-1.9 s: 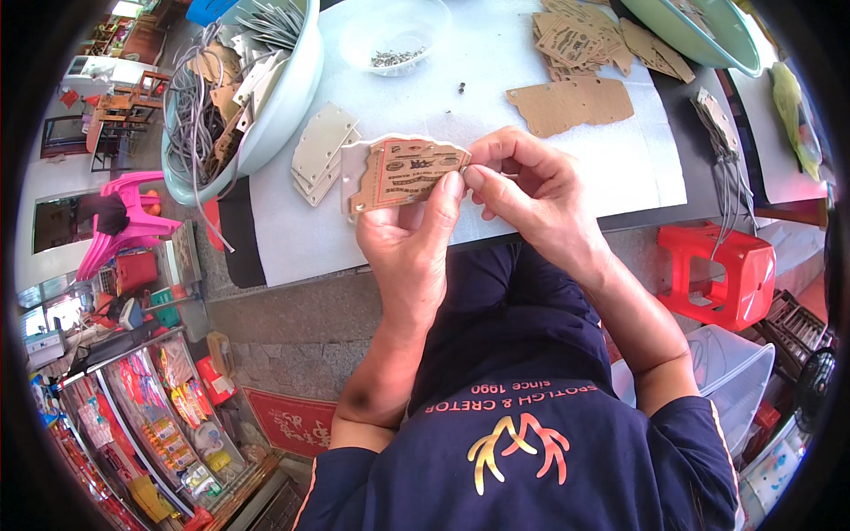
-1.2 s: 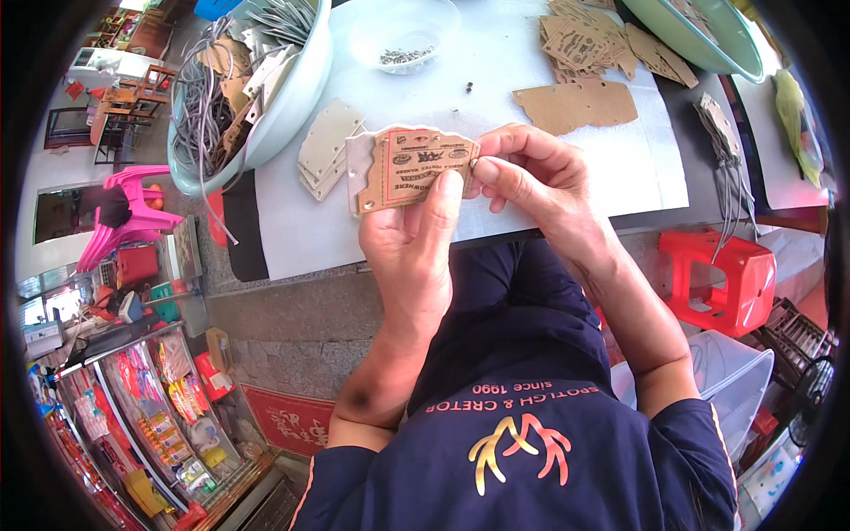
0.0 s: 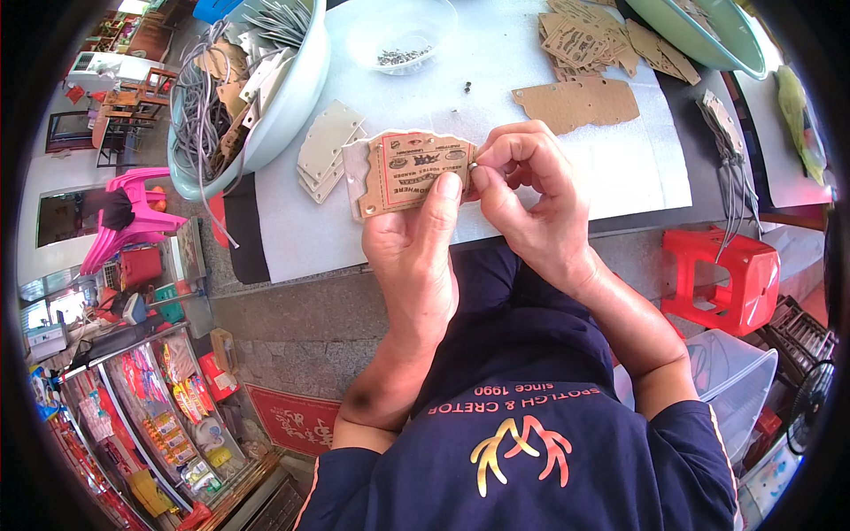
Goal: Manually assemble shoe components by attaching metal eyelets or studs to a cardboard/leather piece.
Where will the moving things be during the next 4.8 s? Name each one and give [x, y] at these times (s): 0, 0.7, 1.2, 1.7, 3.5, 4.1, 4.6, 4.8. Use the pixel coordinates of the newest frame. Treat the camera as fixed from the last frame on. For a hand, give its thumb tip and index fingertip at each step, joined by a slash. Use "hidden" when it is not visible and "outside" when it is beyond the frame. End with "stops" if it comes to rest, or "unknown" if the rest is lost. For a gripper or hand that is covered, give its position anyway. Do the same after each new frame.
brown printed tag with grey backing: [409, 171] [410, 173] [412, 173] [407, 160] [417, 134] [368, 132] [371, 149] [378, 148]
small metal stud: [473, 166] [471, 165] [474, 171] [463, 157] [476, 139] hidden hidden hidden
left hand: [444, 183]/[441, 148] [449, 184]/[433, 143] [449, 185]/[447, 152] [438, 169]/[441, 141] [436, 133]/[446, 118] [394, 141]/[401, 122] [398, 161]/[403, 132] [408, 160]/[412, 134]
right hand: [478, 177]/[489, 163] [481, 173]/[485, 167] [478, 175]/[485, 170] [477, 168]/[480, 150] [488, 161]/[491, 137] [541, 320]/[546, 315] [522, 269]/[528, 264] [521, 268]/[525, 265]

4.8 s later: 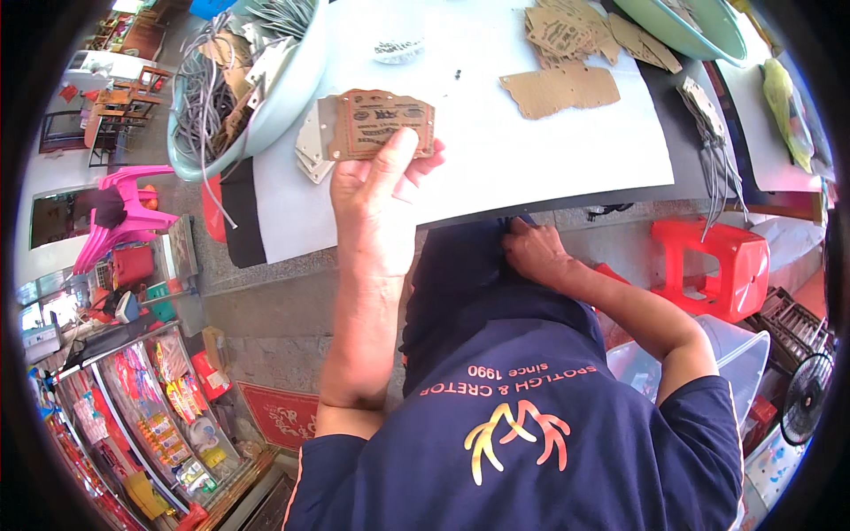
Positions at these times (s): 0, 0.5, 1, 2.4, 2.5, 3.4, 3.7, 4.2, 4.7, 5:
brown printed tag with grey backing: [376, 125] [382, 122] [395, 117] [410, 128] [414, 129] [408, 136] [412, 138] [408, 144] [417, 145] [418, 144]
small metal stud: hidden [504, 244] [489, 143] [469, 131] [471, 131] [466, 131] [467, 132] [464, 133] [472, 138] [471, 137]
left hand: [403, 136]/[407, 114] [411, 133]/[414, 116] [428, 128]/[426, 102] [436, 122]/[425, 98] [449, 138]/[436, 102] [449, 139]/[436, 114] [455, 139]/[445, 115] [451, 142]/[437, 118] [461, 147]/[449, 120] [462, 147]/[450, 121]
right hand: [511, 253]/[515, 250] [514, 236]/[501, 247] [506, 136]/[496, 148] [472, 132]/[475, 142] [474, 129]/[477, 139] [473, 137]/[478, 139] [475, 138]/[478, 138] [471, 134]/[470, 127] [475, 144]/[476, 141] [475, 139]/[475, 140]

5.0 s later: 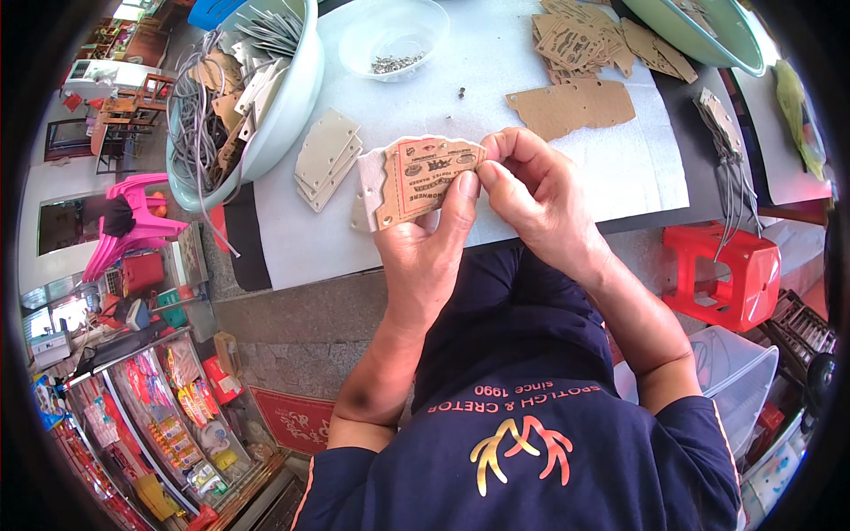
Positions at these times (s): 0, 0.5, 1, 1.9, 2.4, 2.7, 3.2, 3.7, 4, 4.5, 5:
brown printed tag with grey backing: [420, 175] [425, 177] [415, 192] [416, 187] [417, 186] [422, 183] stops
small metal stud: [477, 166] [481, 173] [464, 193] [467, 189] [467, 187] [472, 183] hidden hidden hidden hidden hidden
small metal stud: [462, 90] [462, 90] [462, 90] [452, 107] [446, 118] [454, 150] [457, 154] [454, 151] [448, 157] stops
left hand: [466, 180]/[453, 149] [420, 176]/[418, 144] [410, 184]/[409, 162] [414, 183]/[414, 159] [415, 179]/[415, 159] [419, 173]/[416, 151] [431, 169]/[425, 152] [434, 170]/[422, 149] [436, 170]/[428, 152] [440, 170]/[432, 152] [442, 171]/[439, 154]
right hand: [480, 168]/[481, 167] [486, 171]/[485, 176] [493, 147]/[487, 142] [469, 85]/[477, 75] [467, 117]/[472, 110] [465, 151]/[469, 148] [470, 160]/[476, 148] [471, 157]/[473, 148] [464, 165]/[473, 154] stops

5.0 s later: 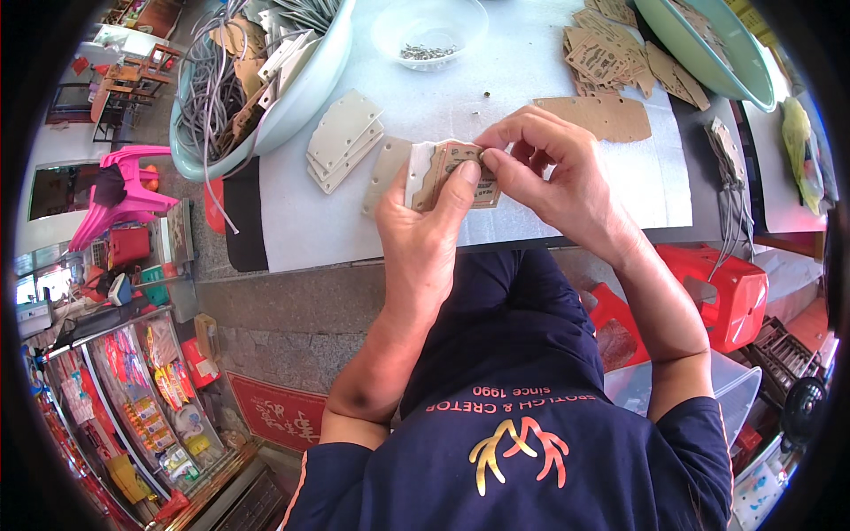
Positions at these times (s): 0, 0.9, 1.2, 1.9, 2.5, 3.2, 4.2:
brown printed tag with grey backing: [452, 175] [463, 181] [459, 179] [462, 189] [463, 189] [473, 182] [480, 182]
small metal stud: [486, 94] [486, 94] [486, 94] [482, 94] [480, 97] [489, 86] [459, 157]
left hand: [470, 165]/[467, 148] [481, 179]/[471, 152] [465, 171]/[455, 151] [432, 176]/[458, 154] [434, 177]/[439, 158] [452, 166]/[454, 156] [458, 161]/[462, 149]
right hand: [492, 163]/[495, 153] [507, 172]/[507, 169] [494, 163]/[492, 161] [500, 89]/[503, 86] [498, 90]/[500, 88] [502, 78]/[510, 73] [480, 169]/[486, 148]

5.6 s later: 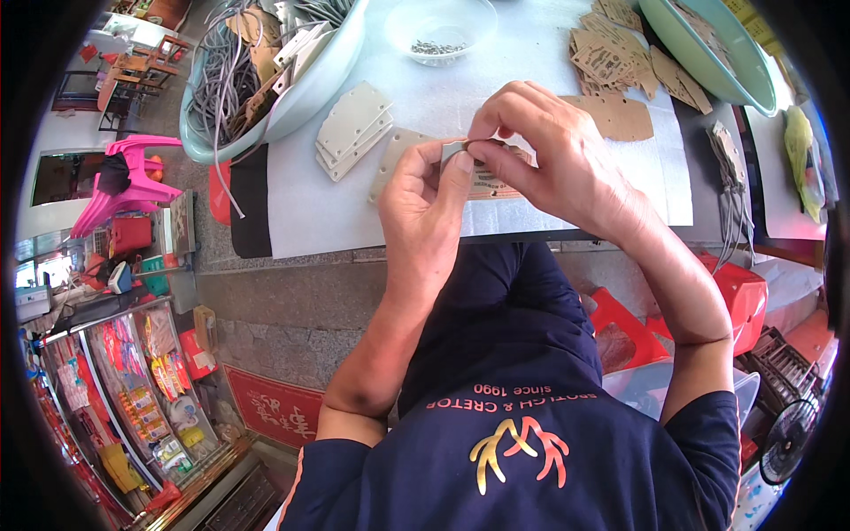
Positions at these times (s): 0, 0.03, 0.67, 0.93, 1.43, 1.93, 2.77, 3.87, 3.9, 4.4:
brown printed tag with grey backing: [486, 175] [486, 176] [491, 173] [492, 177] [494, 143] [496, 184] [481, 160] [478, 172] [474, 173] [468, 160]
small metal stud: hidden hidden hidden hidden hidden [546, 194] [520, 178] hidden hidden hidden
small metal stud: hidden hidden hidden hidden hidden [522, 178] [508, 153] hidden hidden hidden
small metal stud: [466, 145] [467, 145] [473, 144] [476, 144] [486, 148] [496, 152] [481, 130] hidden hidden hidden
left hand: [464, 154]/[467, 143] [466, 155]/[467, 143] [471, 155]/[465, 148] [472, 157]/[467, 151] [476, 109]/[470, 104] [472, 187]/[477, 170] [460, 161]/[453, 139] [447, 178]/[436, 158] [443, 178]/[433, 157] [441, 159]/[432, 135]
right hand: [490, 151]/[495, 132] [489, 151]/[494, 132] [497, 150]/[500, 137] [501, 155]/[502, 140] [488, 99]/[494, 100] [517, 150]/[495, 150] [520, 118]/[514, 107] outside outside unknown

